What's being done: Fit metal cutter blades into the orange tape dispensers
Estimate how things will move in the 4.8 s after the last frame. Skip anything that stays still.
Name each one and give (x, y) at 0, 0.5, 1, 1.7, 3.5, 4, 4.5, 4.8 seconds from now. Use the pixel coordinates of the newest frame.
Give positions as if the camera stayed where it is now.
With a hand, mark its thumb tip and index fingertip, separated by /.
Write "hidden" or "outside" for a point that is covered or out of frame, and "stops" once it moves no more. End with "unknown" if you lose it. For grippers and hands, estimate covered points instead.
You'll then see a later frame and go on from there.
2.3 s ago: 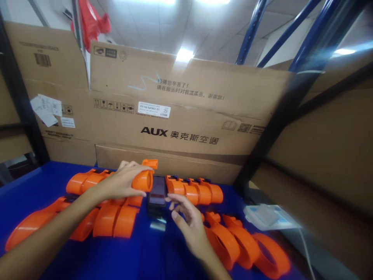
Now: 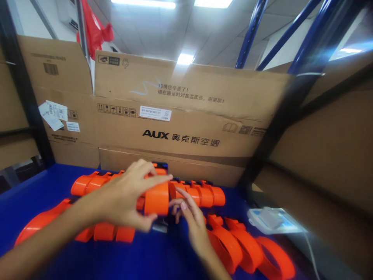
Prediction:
orange tape dispenser: (157, 194) (179, 221) (178, 225) (157, 237) (143, 236) (150, 242) (158, 248) (157, 250)
black blade cover: (160, 166) (177, 184) (173, 186) (163, 193) (151, 182) (160, 191) (163, 199) (162, 201)
left hand: (152, 212)/(172, 176) (164, 192)/(168, 178) (146, 193)/(149, 190) (161, 199)/(159, 189) (147, 187)/(152, 187) (156, 194)/(154, 189) (166, 203)/(166, 202) (165, 202)/(164, 207)
right hand: (181, 202)/(177, 188) (183, 197)/(181, 189) (179, 199)/(178, 190) (166, 208)/(167, 217) (158, 232)/(155, 228) (166, 215)/(164, 215) (172, 212)/(172, 195) (171, 215)/(170, 197)

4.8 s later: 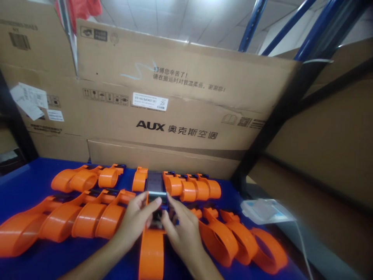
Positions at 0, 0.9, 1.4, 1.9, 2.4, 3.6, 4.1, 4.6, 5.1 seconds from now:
orange tape dispenser: (152, 247) (151, 247) (155, 250) (150, 250) (151, 251) (146, 247) (147, 249) (149, 250) (129, 238)
black blade cover: (157, 196) (153, 195) (153, 199) (152, 198) (155, 200) (152, 195) (152, 196) (155, 200) (165, 196)
left hand: (161, 198)/(159, 202) (157, 195)/(157, 194) (162, 200)/(161, 197) (160, 199)/(159, 195) (159, 200)/(162, 199) (155, 195)/(157, 197) (156, 196)/(156, 198) (158, 198)/(157, 199) (140, 185)/(147, 189)
right hand: (167, 210)/(166, 192) (166, 211)/(164, 188) (166, 213)/(162, 195) (165, 212)/(161, 192) (166, 211)/(163, 198) (176, 199)/(174, 202) (175, 211)/(173, 205) (164, 207)/(159, 196) (169, 202)/(169, 194)

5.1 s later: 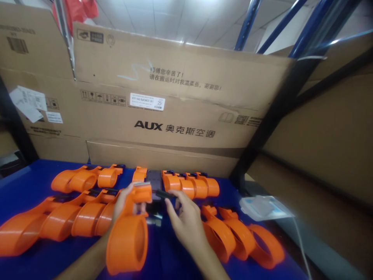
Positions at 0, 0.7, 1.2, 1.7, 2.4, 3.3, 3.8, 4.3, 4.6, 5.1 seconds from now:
orange tape dispenser: (128, 236) (129, 241) (142, 243) (156, 247) (149, 244) (121, 240) (132, 238) (156, 213) (164, 211) (117, 170)
black blade cover: (164, 194) (154, 217) hidden hidden hidden hidden hidden hidden hidden hidden
metal cutter blade: (142, 184) (145, 186) (156, 192) (162, 194) (163, 192) (156, 218) (158, 217) (158, 219) (158, 221) (159, 225)
left hand: (138, 184)/(145, 188) (138, 185)/(147, 193) (149, 192)/(152, 195) (160, 206)/(158, 196) (154, 199)/(154, 191) (133, 189)/(142, 194) (139, 190)/(143, 190) (135, 194)/(137, 175) (169, 238)/(164, 192) (118, 180)/(126, 159)
right hand: (168, 200)/(167, 192) (152, 216)/(150, 213) (164, 199)/(160, 196) (167, 196)/(167, 197) (171, 194)/(170, 194) (165, 214)/(161, 218) (166, 211)/(163, 212) (162, 236)/(164, 191) (182, 227)/(171, 188) (182, 212)/(168, 190)

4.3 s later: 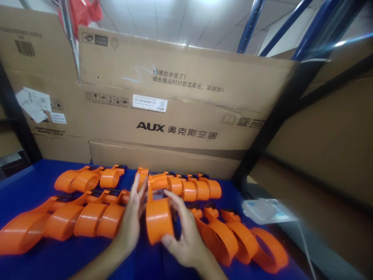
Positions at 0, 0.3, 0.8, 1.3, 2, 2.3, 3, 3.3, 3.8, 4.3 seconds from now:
orange tape dispenser: (159, 215) (167, 213) (120, 171) (127, 179) stops
orange tape dispenser: (110, 178) (110, 178) hidden hidden (112, 173) (114, 160) (167, 228) (157, 227) (148, 237) (151, 243)
black blade cover: hidden hidden hidden hidden hidden (117, 145) (167, 183) (168, 183) (158, 189) (156, 192)
left hand: (137, 195)/(140, 176) (171, 240)/(167, 193) (121, 181)/(129, 160) (126, 186)/(134, 167) (108, 179)/(121, 162) (112, 170)/(124, 149) (164, 248)/(175, 201) (161, 189)/(162, 183) (153, 194)/(152, 190) (157, 197)/(157, 199)
right hand: (165, 238)/(167, 192) (184, 229)/(173, 190) (184, 214)/(170, 191) (180, 212)/(167, 194) (178, 213)/(165, 197) (174, 213)/(162, 202) (171, 197)/(168, 188) (168, 196)/(164, 187) (162, 201)/(162, 210) (165, 208)/(170, 219)

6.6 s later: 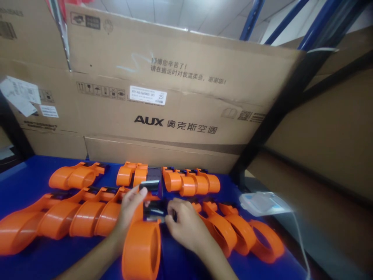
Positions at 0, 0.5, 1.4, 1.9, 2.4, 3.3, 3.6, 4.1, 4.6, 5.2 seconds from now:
orange tape dispenser: (142, 243) (155, 241) (150, 245) (148, 242) (155, 241) (149, 243) (150, 244) (149, 247) (145, 246) (146, 243)
black blade cover: (150, 185) (158, 190) (156, 193) (153, 191) (153, 191) (154, 192) (155, 192) (156, 194) (155, 193) (153, 191)
left hand: (148, 186)/(149, 195) (160, 194)/(160, 194) (159, 195)/(157, 201) (155, 191)/(155, 197) (160, 193)/(159, 192) (160, 194)/(158, 195) (158, 191)/(157, 199) (159, 195)/(160, 198) (155, 190)/(158, 195) (155, 190)/(155, 198)
right hand: (172, 214)/(172, 218) (167, 202)/(167, 187) (166, 205)/(163, 193) (163, 203)/(161, 186) (167, 205)/(163, 184) (166, 206)/(163, 187) (165, 204)/(165, 188) (167, 206)/(164, 194) (184, 196)/(177, 194) (172, 206)/(169, 208)

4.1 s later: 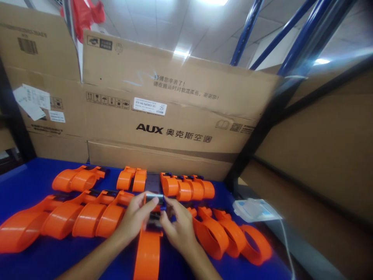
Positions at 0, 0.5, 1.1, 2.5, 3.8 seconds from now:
orange tape dispenser: (147, 247) (144, 247) (144, 244) (145, 235) (153, 242)
black blade cover: (154, 198) (154, 197) (151, 195) (159, 216) hidden
metal cutter blade: hidden hidden hidden (146, 189) (165, 193)
left hand: (157, 198)/(158, 202) (154, 194)/(157, 199) (154, 193)/(153, 202) (149, 188)/(151, 197) (163, 205)/(163, 197)
right hand: (165, 209)/(162, 198) (181, 200)/(174, 198) (169, 210)/(166, 212) (162, 216)/(160, 213) (169, 196)/(169, 196)

